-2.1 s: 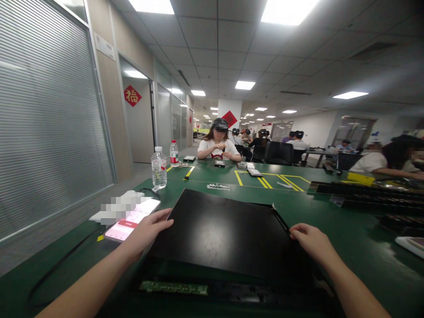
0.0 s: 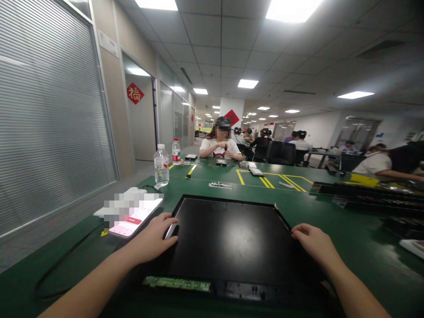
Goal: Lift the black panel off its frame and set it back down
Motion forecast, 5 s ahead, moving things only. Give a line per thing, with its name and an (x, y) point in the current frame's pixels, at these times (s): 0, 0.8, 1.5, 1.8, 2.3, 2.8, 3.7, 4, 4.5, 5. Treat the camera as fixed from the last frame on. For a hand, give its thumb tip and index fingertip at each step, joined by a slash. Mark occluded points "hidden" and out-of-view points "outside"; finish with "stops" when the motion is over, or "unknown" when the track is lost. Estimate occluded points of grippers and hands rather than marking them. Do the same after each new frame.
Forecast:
left hand: (178, 237)/(180, 222) (165, 272)/(187, 231) (164, 271)/(189, 234) (164, 270)/(189, 235) (165, 270)/(188, 235) (171, 228)/(175, 222) (164, 230)/(176, 224) (162, 229)/(175, 224) (164, 230)/(175, 224) (166, 228)/(168, 219)

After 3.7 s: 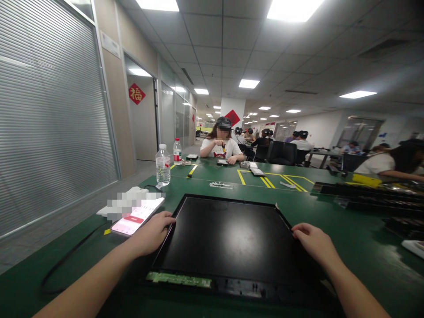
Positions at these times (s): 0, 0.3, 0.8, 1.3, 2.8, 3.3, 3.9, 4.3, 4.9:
flat black panel: (231, 234) (231, 234) (231, 234) (231, 234) (226, 229) stops
black frame with green circuit board: (231, 238) (231, 238) (231, 238) (231, 238) (225, 232) (225, 230) (227, 231) (227, 234) (228, 237)
left hand: (166, 228)/(178, 223) (165, 228)/(177, 223) (166, 228)/(177, 222) (168, 226)/(171, 218) (165, 216)/(159, 221) (168, 213)/(165, 215) (174, 216)/(172, 205) (178, 217)/(179, 209) (173, 220)/(181, 209)

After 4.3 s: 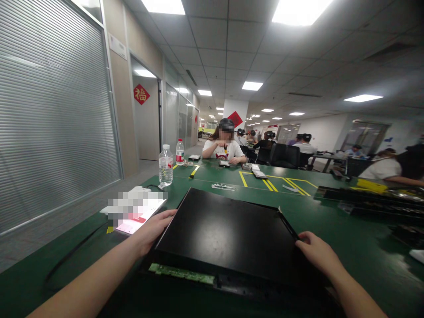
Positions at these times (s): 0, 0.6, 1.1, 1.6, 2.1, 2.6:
flat black panel: (232, 230) (232, 230) (232, 232) (233, 228) (238, 223) (238, 215)
left hand: (182, 218)/(183, 210) (176, 221)/(185, 210) (184, 218)/(188, 215) (184, 213)/(186, 209) (183, 210)/(188, 201) (176, 203)/(178, 195)
right hand: (298, 240)/(298, 239) (298, 240)/(298, 239) (298, 240)/(298, 238) (298, 238)/(299, 234) (298, 228)/(295, 234) (306, 221)/(301, 216)

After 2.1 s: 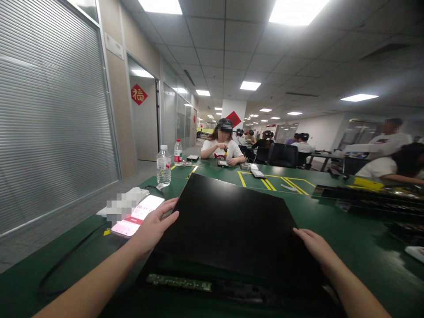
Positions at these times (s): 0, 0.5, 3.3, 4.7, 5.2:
flat black panel: (235, 223) (235, 215) (335, 225) hidden (324, 221)
left hand: (180, 211)/(185, 202) (172, 204)/(175, 196) (184, 229)/(188, 225) stops
right hand: (295, 227)/(292, 233) (303, 220)/(298, 214) (346, 239)/(359, 244) unknown

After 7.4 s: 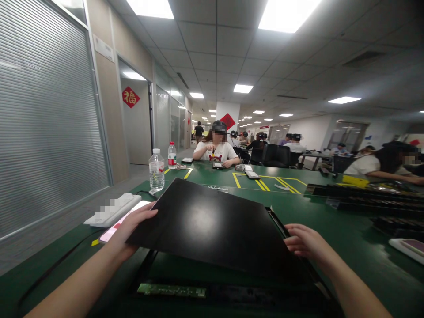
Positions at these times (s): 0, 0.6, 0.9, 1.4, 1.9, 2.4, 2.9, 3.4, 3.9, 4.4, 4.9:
flat black panel: (217, 223) (223, 228) (223, 230) (223, 231) (224, 232) (224, 234) (224, 233) (224, 233) (224, 236) stops
left hand: (160, 210)/(166, 200) (171, 218)/(173, 207) (171, 218)/(174, 208) (174, 221)/(178, 210) (174, 223)/(179, 213) (175, 225)/(180, 214) (174, 225)/(177, 212) (173, 223)/(178, 211) (170, 230)/(172, 221) (171, 236)/(170, 227) (172, 237)/(170, 228)
right hand: (288, 231)/(284, 228) (291, 232)/(290, 230) (291, 232)/(290, 231) (292, 233)/(291, 233) (291, 234)/(290, 235) (290, 235)/(290, 237) stops

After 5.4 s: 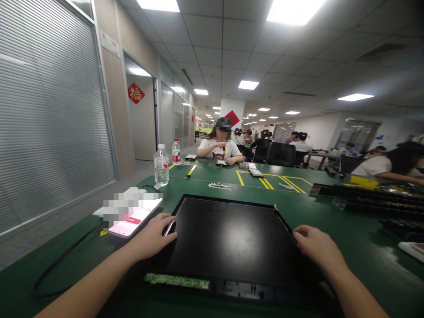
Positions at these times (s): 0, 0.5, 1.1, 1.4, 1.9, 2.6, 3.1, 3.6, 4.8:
left hand: (177, 232)/(177, 218) (166, 268)/(184, 229) (166, 268)/(190, 239) (166, 266)/(189, 243) (173, 258)/(187, 234) (166, 228)/(177, 225) (164, 231)/(176, 228) (165, 227)/(172, 214) (160, 221)/(159, 221)

